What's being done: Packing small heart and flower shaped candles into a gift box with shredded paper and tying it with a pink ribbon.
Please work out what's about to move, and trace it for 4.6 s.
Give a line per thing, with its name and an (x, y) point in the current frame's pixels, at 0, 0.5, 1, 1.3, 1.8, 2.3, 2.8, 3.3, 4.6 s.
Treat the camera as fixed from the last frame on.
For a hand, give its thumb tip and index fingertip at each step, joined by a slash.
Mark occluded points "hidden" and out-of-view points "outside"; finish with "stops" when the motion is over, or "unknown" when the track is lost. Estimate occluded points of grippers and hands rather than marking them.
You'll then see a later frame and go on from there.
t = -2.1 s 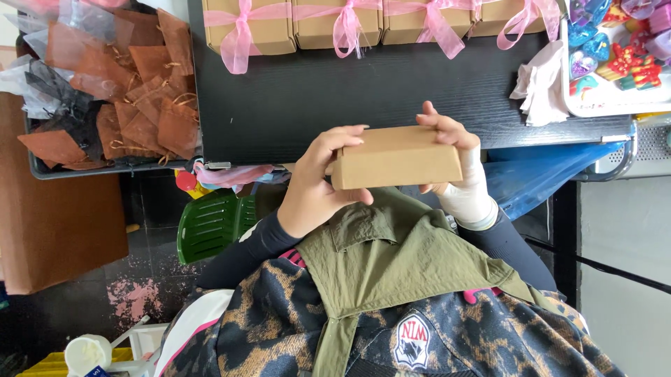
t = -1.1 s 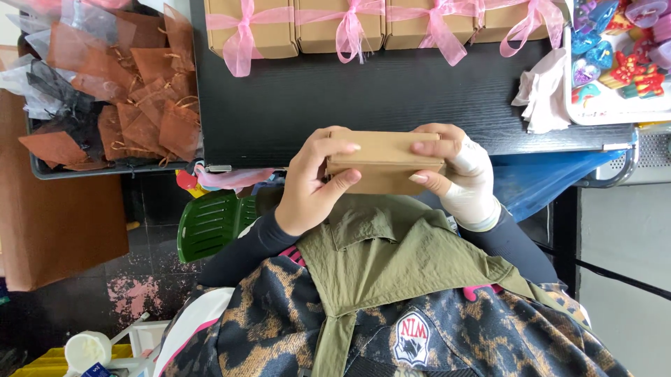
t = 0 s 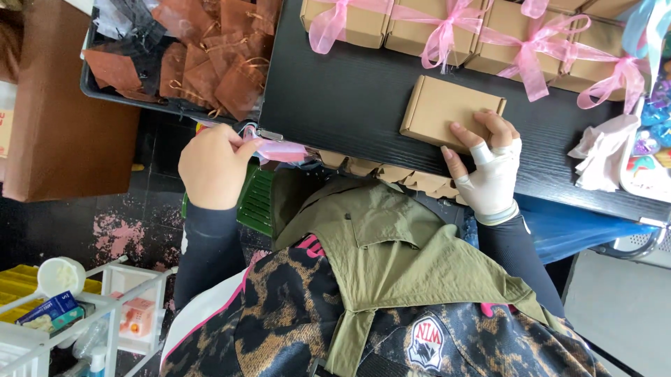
small kraft cardboard gift box: (451, 114) (457, 113) (464, 108) (464, 108) (464, 108) (466, 106) (431, 123) (431, 153) (449, 124)
sheer pink ribbon: (270, 149) (268, 147) (315, 169) (411, 190) (457, 174) (421, 177) (300, 164) (291, 156) (381, 133)
left hand: (260, 139)/(240, 146) (253, 145)/(241, 148) (437, 220)/(423, 206) (425, 201)/(426, 169) (373, 156)/(387, 154) (402, 182)/(419, 180) (399, 124)/(401, 122) (405, 137)/(418, 108) (486, 240)/(562, 137)
right hand: (442, 153)/(454, 128) (452, 149)/(461, 127) (427, 218)/(407, 201) (465, 198)/(460, 206) (580, 182)/(585, 188) (458, 147)/(501, 82) (419, 192)/(492, 123) (467, 150)/(444, 164) (431, 185)/(445, 120)

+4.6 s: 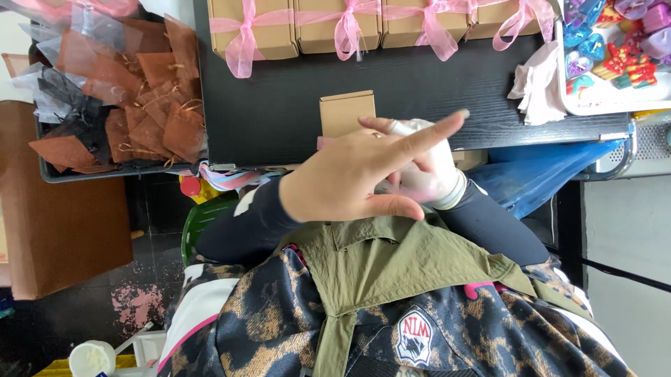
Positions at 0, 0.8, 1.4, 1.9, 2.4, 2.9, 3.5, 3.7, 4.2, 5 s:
small kraft cardboard gift box: (350, 131) (353, 141) (360, 132) (366, 136) (369, 135) (370, 132) (380, 140) (391, 143) (396, 133) (399, 142)
sheer pink ribbon: (327, 142) (424, 127) (407, 141) (409, 133) (421, 131) (408, 117) (387, 148) (381, 143) (388, 138) (392, 142)
left hand: (416, 231)/(448, 117) (369, 192)/(404, 119) (396, 177)/(403, 109) (413, 177)/(412, 110) (415, 168)/(405, 114) (394, 130)/(410, 103) (386, 121)/(375, 71) (369, 137)/(370, 81) (374, 137)/(385, 103) (365, 141)/(379, 103)
right hand: (368, 187)/(363, 121) (480, 90)/(460, 115) (470, 169)/(464, 135) (430, 135)/(426, 120) (476, 125)/(488, 119) (352, 223)/(326, 210) (393, 118)/(393, 76) (390, 115)/(385, 71) (412, 113)/(414, 103) (428, 155)/(429, 174)

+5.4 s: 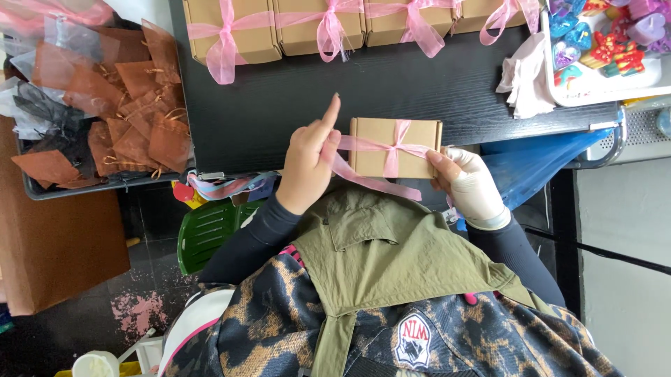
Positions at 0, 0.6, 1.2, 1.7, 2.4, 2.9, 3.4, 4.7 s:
small kraft cardboard gift box: (394, 148) (417, 127) (402, 112) (370, 143) (367, 140) (366, 141) (364, 138) (367, 133)
sheer pink ribbon: (394, 148) (409, 114) (412, 117) (366, 149) (367, 136) (374, 137) (375, 134) (366, 126)
left hand: (337, 132)/(337, 97) (353, 169)/(356, 169) (363, 177)/(388, 160) (347, 156)/(334, 118) (351, 145)/(314, 103) (388, 196)/(396, 163) (378, 171)/(380, 150) (365, 134)/(358, 128)
right hand: (434, 153)/(434, 174) (451, 147)/(424, 154) (452, 141)/(424, 135) (408, 158)/(397, 151) (403, 130)/(419, 143) (409, 124)/(416, 139) (408, 121)/(416, 138) (411, 119)/(420, 138)

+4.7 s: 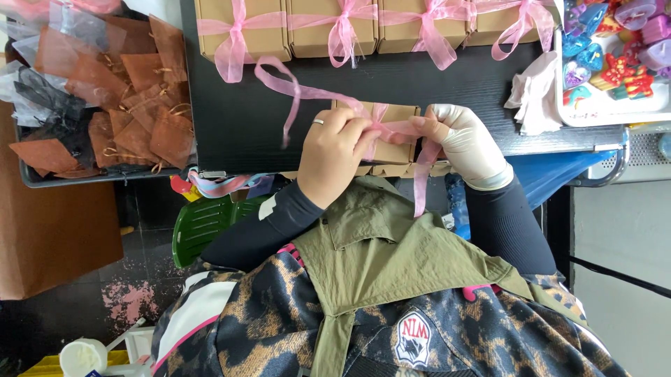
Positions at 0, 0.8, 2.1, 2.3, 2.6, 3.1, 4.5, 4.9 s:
left hand: (374, 133)/(367, 126) (374, 117)/(381, 101) (378, 119)/(378, 91) (378, 118)/(382, 93) (401, 133)/(388, 93) (373, 142)/(349, 77) (327, 167)/(326, 174) (362, 160)/(387, 139)
right hand: (420, 119)/(428, 138) (432, 117)/(464, 107) (409, 171)/(413, 167) (484, 250)/(488, 241) (437, 142)/(432, 127) (398, 154)/(419, 132) (419, 145)/(386, 129) (415, 143)/(389, 130)

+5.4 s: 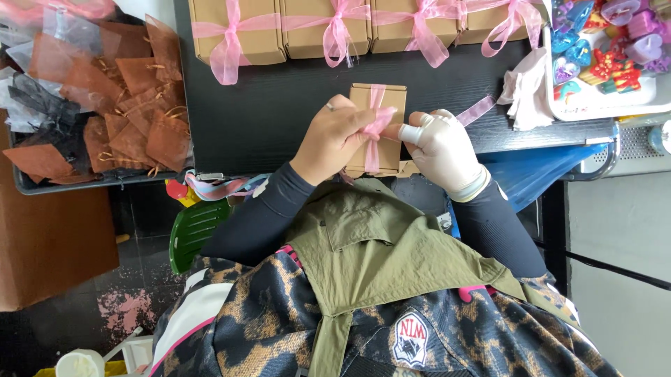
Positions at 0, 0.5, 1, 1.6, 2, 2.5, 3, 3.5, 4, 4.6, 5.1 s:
sheer pink ribbon: (375, 126) (376, 133) (384, 138) (380, 139) (379, 146) (377, 140) (371, 131) (362, 133) (367, 140) (370, 137) (371, 134)
left hand: (373, 134)/(382, 108) (367, 131)/(360, 122) (379, 141)/(389, 102) (367, 135)/(380, 124) (380, 143)/(385, 136) (377, 137)/(367, 108) (334, 135)/(318, 119) (324, 135)/(306, 128) (332, 137)/(319, 130) stops
right hand: (411, 144)/(389, 132) (402, 127)/(421, 115) (400, 126)/(391, 133) (392, 163)/(398, 153) (396, 136)/(401, 139) (384, 153)/(393, 140) (421, 124)/(429, 123) (415, 137)/(424, 133) (416, 135)/(427, 140) (418, 136)/(442, 144) (431, 125)/(451, 137)

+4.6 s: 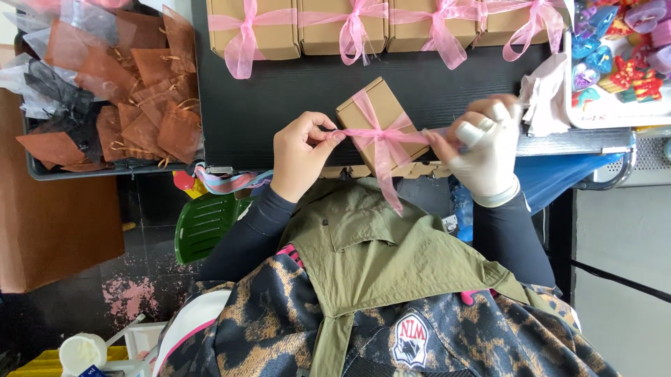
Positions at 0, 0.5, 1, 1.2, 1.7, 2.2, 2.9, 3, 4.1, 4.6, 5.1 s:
small kraft cardboard gift box: (382, 128) (382, 124) (381, 126) (366, 129) outside outside outside stops
sheer pink ribbon: (381, 134) (382, 132) (385, 131) (372, 130) outside outside outside stops
kraft cardboard box with hinged lid: hidden hidden hidden hidden hidden hidden (474, 160) (464, 158) (489, 196) (440, 115) (392, 64)
left hand: (342, 133)/(329, 126) (343, 132)/(330, 123) (391, 182)/(388, 109) (385, 176)/(369, 111) outside outside (335, 103)/(288, 47) (327, 109)/(287, 63) (315, 110)/(303, 87) (392, 212)/(388, 136) (376, 130)/(333, 39)
right hand: (430, 136)/(454, 144) (444, 124)/(464, 137) (426, 155)/(424, 133) (443, 144)/(440, 105) (449, 133)/(442, 117) (448, 128)/(442, 117) (445, 164)/(451, 157) (440, 158)/(454, 144) (507, 217)/(504, 170) (407, 201)/(412, 135) (526, 155)/(552, 148)

